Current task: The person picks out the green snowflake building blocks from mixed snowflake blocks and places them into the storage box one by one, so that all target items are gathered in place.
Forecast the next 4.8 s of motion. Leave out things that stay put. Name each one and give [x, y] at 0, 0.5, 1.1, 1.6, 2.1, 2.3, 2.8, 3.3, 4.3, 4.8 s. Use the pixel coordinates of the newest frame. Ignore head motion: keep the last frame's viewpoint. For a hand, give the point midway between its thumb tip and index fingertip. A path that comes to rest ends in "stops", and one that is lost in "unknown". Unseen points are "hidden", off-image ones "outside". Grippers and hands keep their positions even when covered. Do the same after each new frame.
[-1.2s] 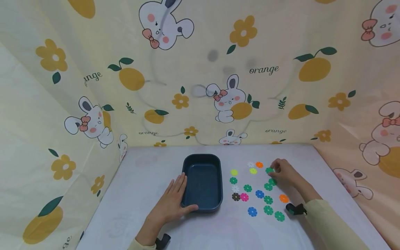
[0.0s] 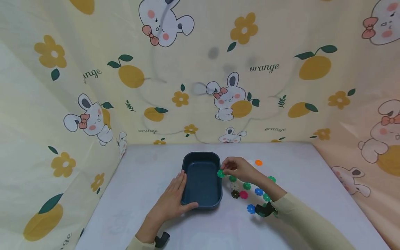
green snowflake block: [221, 174] [198, 184] [191, 191] stops
green snowflake block: [233, 178] [233, 178] [233, 178] [233, 178] [233, 178] [233, 178] [233, 179] [232, 177] [204, 170] [194, 178]
right hand: [226, 171] [202, 180] [196, 186] [197, 184] [216, 171] [228, 170] [237, 177] [236, 176] [210, 168] [200, 174]

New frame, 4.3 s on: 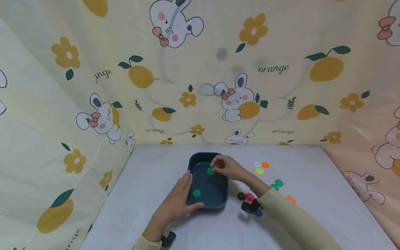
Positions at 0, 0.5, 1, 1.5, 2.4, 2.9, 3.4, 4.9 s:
green snowflake block: [211, 171] [200, 179] [197, 184] stops
green snowflake block: [253, 188] [253, 188] [253, 188] [253, 188] [253, 188] [253, 188] [250, 186] [203, 173]
right hand: [216, 169] [206, 175] [203, 180] [204, 176] [252, 182] [257, 188] [255, 183] [208, 170]

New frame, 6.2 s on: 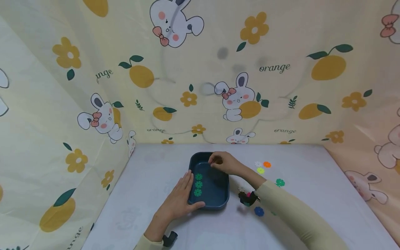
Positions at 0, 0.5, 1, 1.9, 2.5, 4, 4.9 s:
green snowflake block: [280, 182] hidden hidden [280, 182] [267, 169] [205, 169] [201, 170]
right hand: [214, 164] [246, 167] [274, 176] [285, 183] [273, 169] [210, 166] [207, 167]

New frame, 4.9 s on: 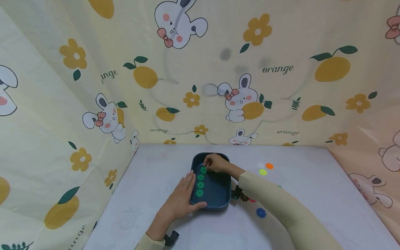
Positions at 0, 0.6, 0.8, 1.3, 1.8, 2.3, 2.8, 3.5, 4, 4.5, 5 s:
green snowflake block: [278, 188] [278, 188] [278, 188] [278, 188] [278, 188] [278, 189] [278, 188] [257, 177] [232, 174] [215, 183] [209, 190]
right hand: [210, 167] [208, 166] [211, 164] [236, 165] [263, 173] [281, 188] [283, 189] [261, 175] [238, 172] [220, 180] [213, 186]

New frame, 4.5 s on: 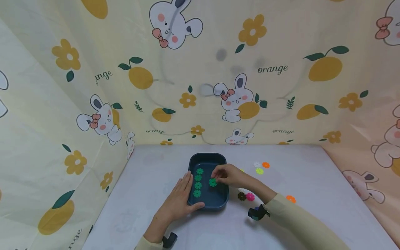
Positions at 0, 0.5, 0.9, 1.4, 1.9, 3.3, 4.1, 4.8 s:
green snowflake block: [212, 183] [207, 190] [206, 193] stops
green snowflake block: [275, 200] [275, 200] [275, 200] [275, 200] [275, 200] [274, 198] [234, 176] [209, 178]
right hand: [217, 180] [210, 186] [209, 188] [212, 182] [239, 175] [278, 196] [239, 174] [214, 176]

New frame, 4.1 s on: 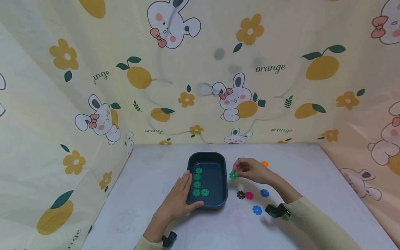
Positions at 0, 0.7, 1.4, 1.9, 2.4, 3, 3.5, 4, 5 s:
green snowflake block: [233, 175] [208, 178] [205, 183] stops
green snowflake block: [274, 209] [274, 209] [274, 209] [274, 209] [274, 209] [274, 209] [274, 209] [262, 197] [215, 172]
right hand: [238, 173] [213, 175] [209, 179] [211, 176] [239, 175] [269, 199] [276, 210] [267, 195] [219, 170]

